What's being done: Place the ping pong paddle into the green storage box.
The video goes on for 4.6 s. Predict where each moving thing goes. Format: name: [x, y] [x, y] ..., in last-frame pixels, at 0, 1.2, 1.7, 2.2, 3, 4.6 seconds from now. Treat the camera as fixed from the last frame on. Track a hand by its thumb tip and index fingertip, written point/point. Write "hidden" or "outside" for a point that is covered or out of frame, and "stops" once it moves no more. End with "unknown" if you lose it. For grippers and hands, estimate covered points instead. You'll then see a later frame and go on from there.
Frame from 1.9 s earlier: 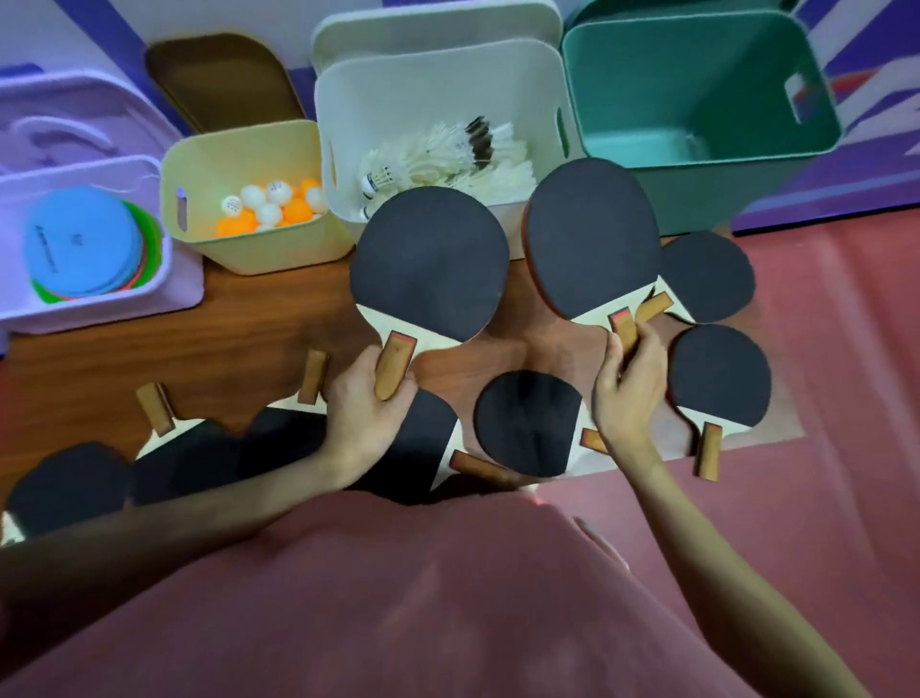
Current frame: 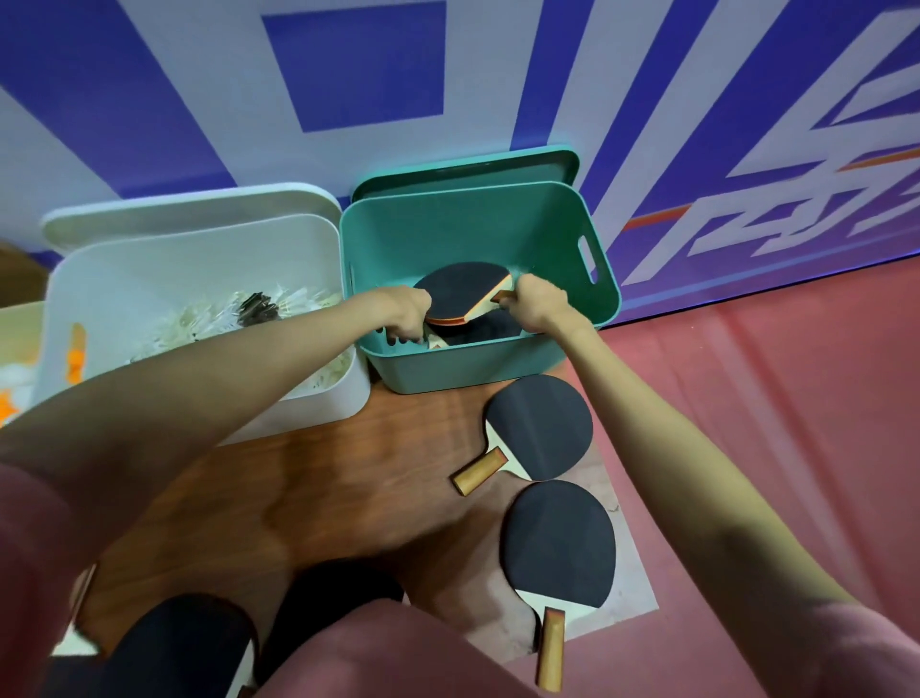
black ping pong paddle: [466, 292] [454, 326] [454, 326] [454, 326] [454, 326] hidden
black ping pong paddle: [535, 429] [535, 429] [554, 433] [579, 438] [456, 268] hidden
black ping pong paddle: [558, 551] [558, 551] [560, 553] [592, 551] [597, 272] [444, 304]
left hand: [415, 336]/[404, 344] [490, 498]/[463, 450] unknown
right hand: [502, 298]/[514, 305] [556, 593]/[589, 581] [543, 625]/[579, 623] [579, 619]/[614, 607] [591, 360]/[634, 334] [483, 310]/[484, 292]

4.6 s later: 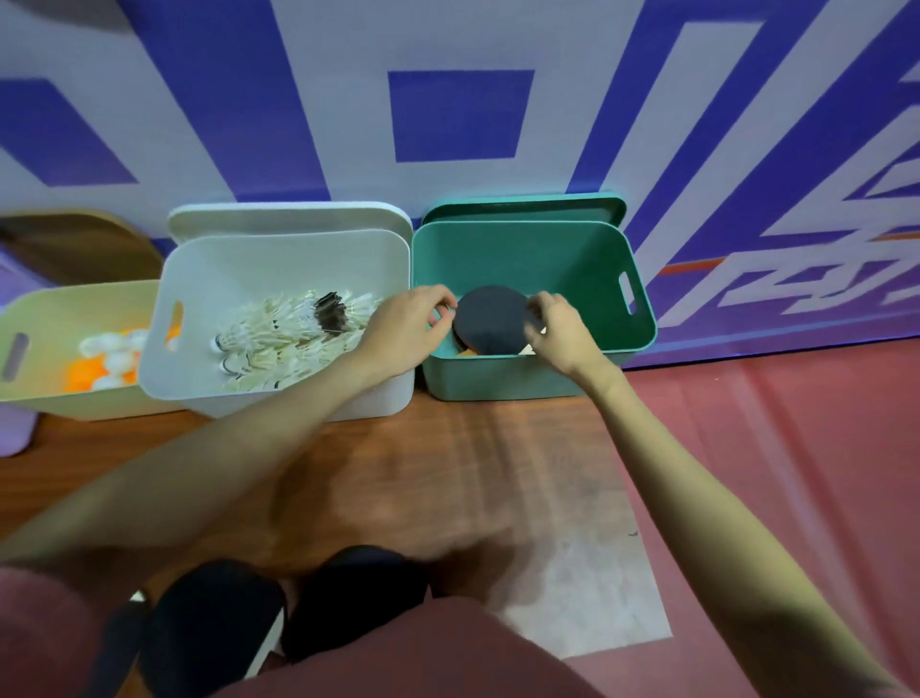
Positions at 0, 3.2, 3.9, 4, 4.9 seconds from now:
black ping pong paddle: [356, 594] [583, 405] [598, 250] [588, 255] [499, 308]
black ping pong paddle: [213, 628] [409, 342] [515, 295] [516, 301] hidden
left hand: [446, 311]/[451, 309] [358, 409]/[343, 388] [481, 326]/[470, 309] [483, 333]/[469, 315] [434, 314]/[445, 299]
right hand: [531, 327]/[532, 312] [549, 486]/[563, 504] [624, 314]/[642, 318] [620, 313]/[639, 318] [530, 321]/[541, 313]

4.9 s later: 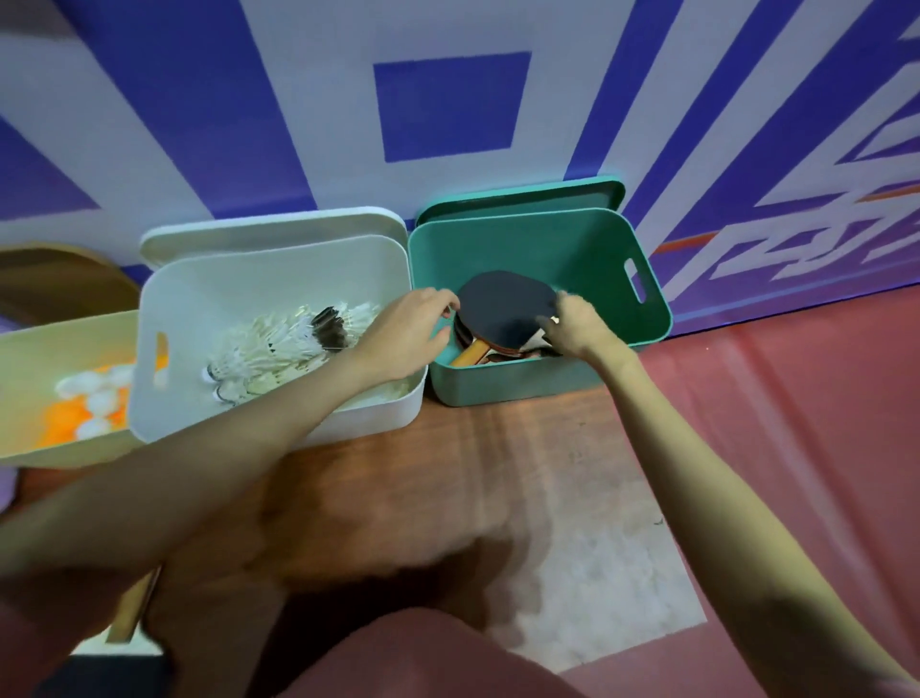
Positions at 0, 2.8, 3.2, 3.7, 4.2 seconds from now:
black ping pong paddle: [507, 309] [389, 401] hidden hidden hidden
black ping pong paddle: [108, 672] [457, 544] [606, 411] [670, 274] [570, 269]
black ping pong paddle: hidden outside [361, 527] [542, 305] [520, 301]
left hand: [444, 323]/[453, 306] [190, 566]/[204, 517] [351, 439]/[346, 399] [477, 322]/[468, 313] [481, 342]/[482, 341]
right hand: [540, 319]/[549, 309] [437, 627]/[457, 639] [582, 493]/[606, 501] [654, 343]/[672, 358] [608, 315]/[634, 312]

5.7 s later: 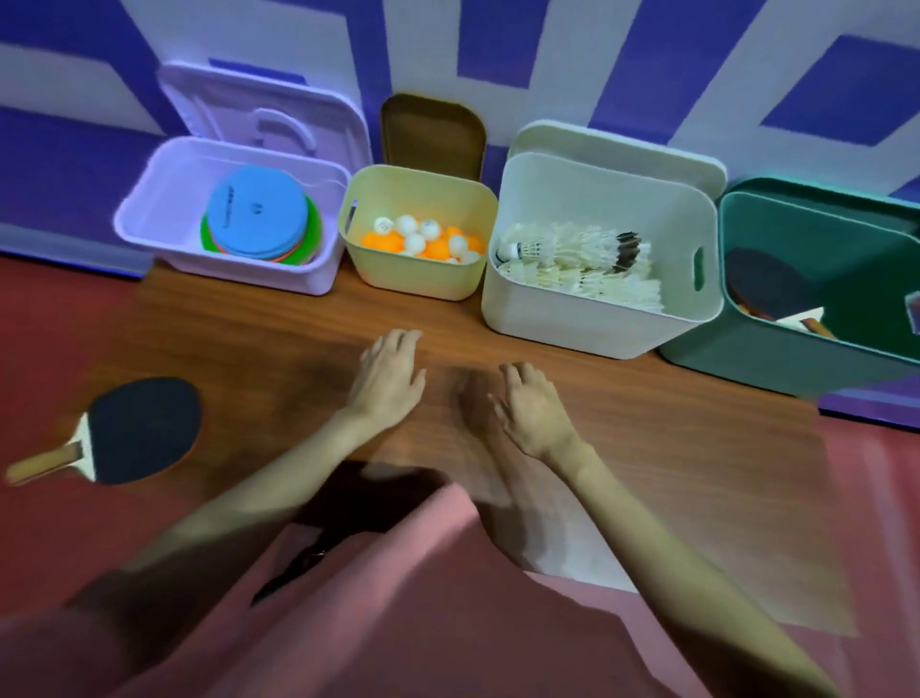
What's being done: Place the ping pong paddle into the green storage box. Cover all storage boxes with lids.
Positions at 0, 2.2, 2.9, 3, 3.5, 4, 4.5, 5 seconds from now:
black ping pong paddle: [138, 430] [671, 362] [911, 265] [887, 262] [798, 281] [784, 286] stops
green storage box lid: [831, 196] [831, 196] [831, 196] [831, 196] [831, 196] [830, 199] [847, 193] outside
left hand: [423, 369]/[418, 331] [568, 373]/[574, 344] [810, 281]/[783, 272] [799, 286]/[781, 278] [761, 310]/[733, 296] [793, 180]/[784, 170] [772, 168]/[781, 164] [917, 149]/[904, 134]
right hand: [492, 394]/[505, 372] [732, 371]/[716, 362] outside/[916, 272] [910, 273]/[897, 264] [830, 284]/[825, 267] [912, 226]/[897, 199] outside outside

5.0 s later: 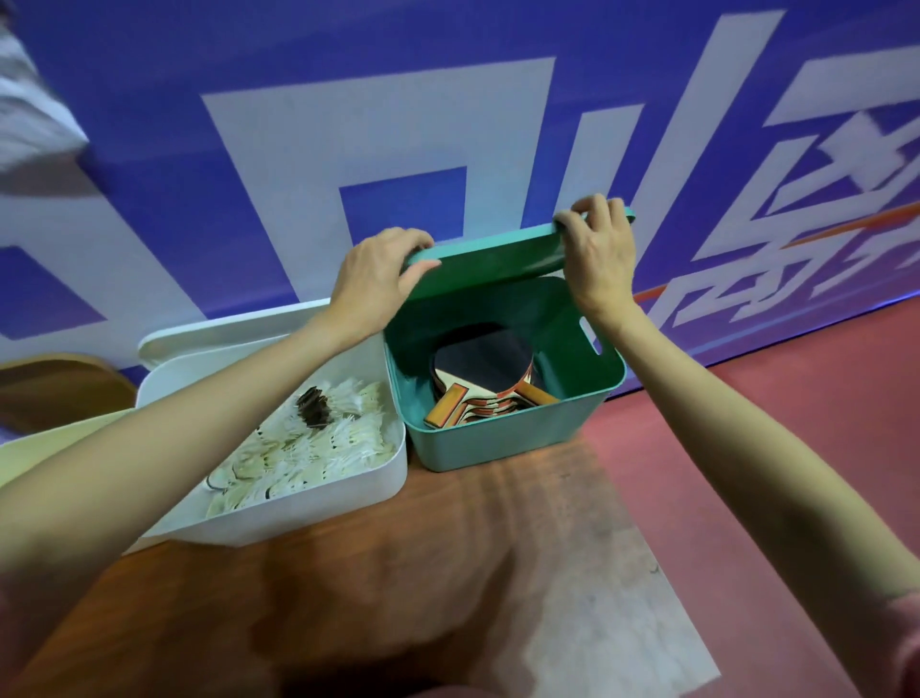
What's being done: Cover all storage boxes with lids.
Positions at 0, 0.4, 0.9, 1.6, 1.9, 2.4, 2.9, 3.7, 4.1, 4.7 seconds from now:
green storage box lid: [503, 256] [505, 324] [503, 343] [502, 347] [502, 347] [502, 347] [504, 346] [509, 341] [503, 331] [498, 345]
left hand: [434, 256]/[426, 244] [449, 384]/[442, 373] [439, 422]/[443, 399] [445, 428]/[441, 410] [442, 426]/[442, 410] [425, 440]/[440, 410] [422, 426]/[420, 371] [443, 362]/[428, 370] [426, 364]/[406, 335] [412, 382]/[394, 358]
right hand: [584, 230]/[569, 222] [582, 352]/[574, 342] [573, 395]/[570, 378] [572, 393]/[570, 377] [559, 396]/[569, 385] [556, 386]/[569, 387] [592, 363]/[615, 347] [602, 345]/[622, 331] [608, 339]/[623, 340] [594, 352]/[632, 339]

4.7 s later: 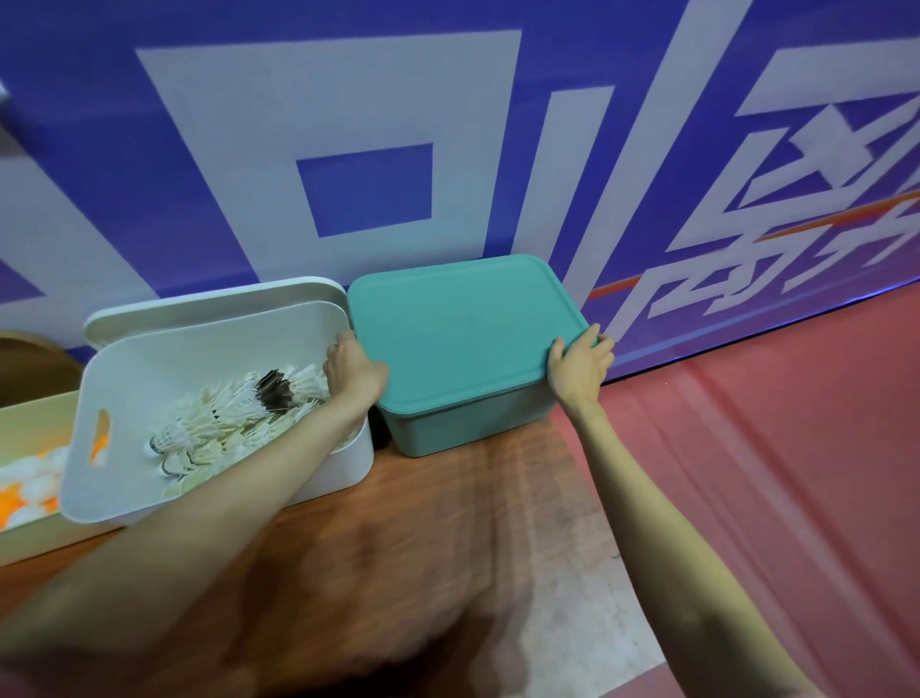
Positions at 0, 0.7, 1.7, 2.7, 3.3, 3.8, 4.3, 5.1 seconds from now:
white storage box lid: [214, 304] [214, 304] [189, 303] [119, 341] [186, 404] [190, 410] [199, 401] [187, 401]
left hand: [376, 367]/[358, 342] [384, 371]/[367, 312] [87, 312]/[91, 301] outside [71, 527]/[79, 499] [81, 537]/[83, 508] [72, 482]/[88, 468] [36, 474]/[45, 460]
right hand: [562, 339]/[601, 327] [434, 336]/[437, 307] [301, 283]/[295, 274] [294, 316]/[276, 310] [342, 462]/[319, 440] [348, 477]/[325, 437] [323, 435]/[364, 421] [314, 417]/[342, 427]

